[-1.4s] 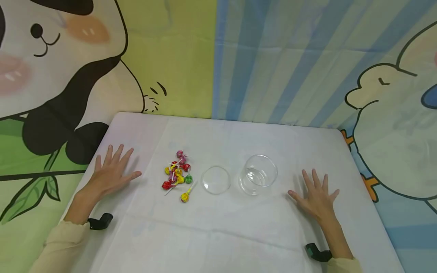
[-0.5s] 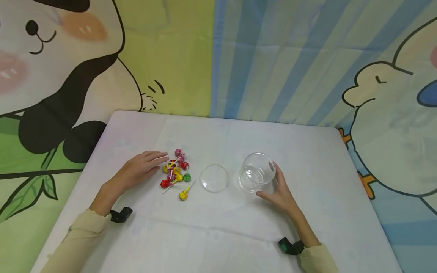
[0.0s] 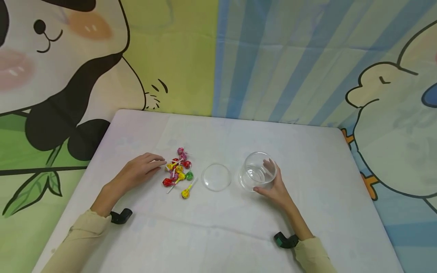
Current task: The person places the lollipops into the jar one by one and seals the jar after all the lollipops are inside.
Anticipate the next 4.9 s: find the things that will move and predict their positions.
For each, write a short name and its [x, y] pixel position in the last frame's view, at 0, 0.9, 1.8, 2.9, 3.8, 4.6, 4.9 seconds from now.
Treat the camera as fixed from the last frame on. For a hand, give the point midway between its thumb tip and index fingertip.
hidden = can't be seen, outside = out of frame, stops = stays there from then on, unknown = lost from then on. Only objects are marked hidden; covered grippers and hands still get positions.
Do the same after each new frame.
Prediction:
pink lollipop: [174, 176] [172, 178] [179, 172] [204, 164] [217, 164] [242, 165] [247, 166]
left hand: [159, 168] [152, 176] [156, 171] [180, 161] [195, 158] [222, 155] [230, 158]

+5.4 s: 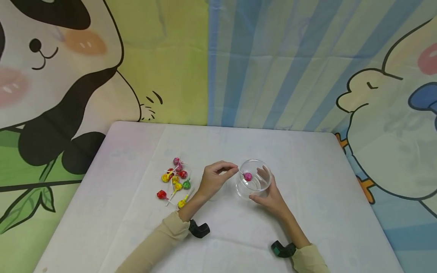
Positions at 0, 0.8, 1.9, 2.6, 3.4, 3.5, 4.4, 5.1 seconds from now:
left hand: [235, 170] [248, 177] [255, 181] [255, 183] [181, 202] [173, 202] stops

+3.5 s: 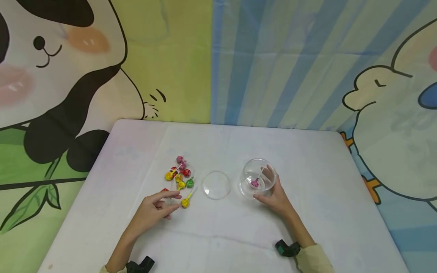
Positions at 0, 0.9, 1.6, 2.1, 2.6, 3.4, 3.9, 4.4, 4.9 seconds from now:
red lollipop: [165, 191] hidden hidden hidden [165, 191] [159, 189] [160, 190] [186, 183] [215, 177]
left hand: [177, 201] [178, 202] [178, 203] [174, 200] [157, 189] [140, 194] [140, 194] [166, 182] [194, 171]

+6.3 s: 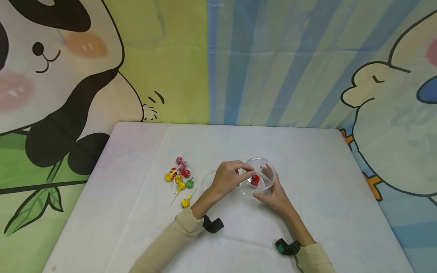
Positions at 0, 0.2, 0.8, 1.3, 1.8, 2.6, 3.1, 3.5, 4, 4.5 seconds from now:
left hand: [253, 173] [255, 171] [255, 173] [254, 174] [249, 173] [198, 188] [178, 175] [177, 176] [166, 181] [163, 185]

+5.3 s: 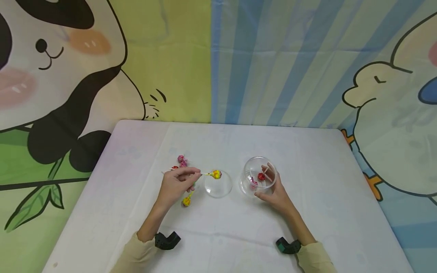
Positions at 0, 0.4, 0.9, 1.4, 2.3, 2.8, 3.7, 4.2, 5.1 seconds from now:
yellow lollipop: [216, 174] [245, 171] [260, 175] [264, 177] [260, 180] [259, 183] stops
left hand: [197, 175] [227, 169] [253, 171] [258, 172] [256, 174] [238, 175] [171, 194] stops

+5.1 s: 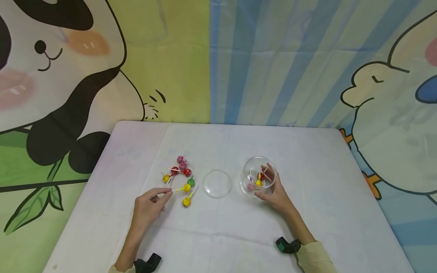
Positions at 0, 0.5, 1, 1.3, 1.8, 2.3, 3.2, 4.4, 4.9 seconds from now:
yellow lollipop: [186, 188] [199, 185] [213, 182] [234, 176] [259, 175] [262, 176] [264, 182] stops
left hand: [168, 193] [177, 189] [193, 183] [213, 176] [249, 172] [258, 173] [257, 172] [175, 189] [160, 174]

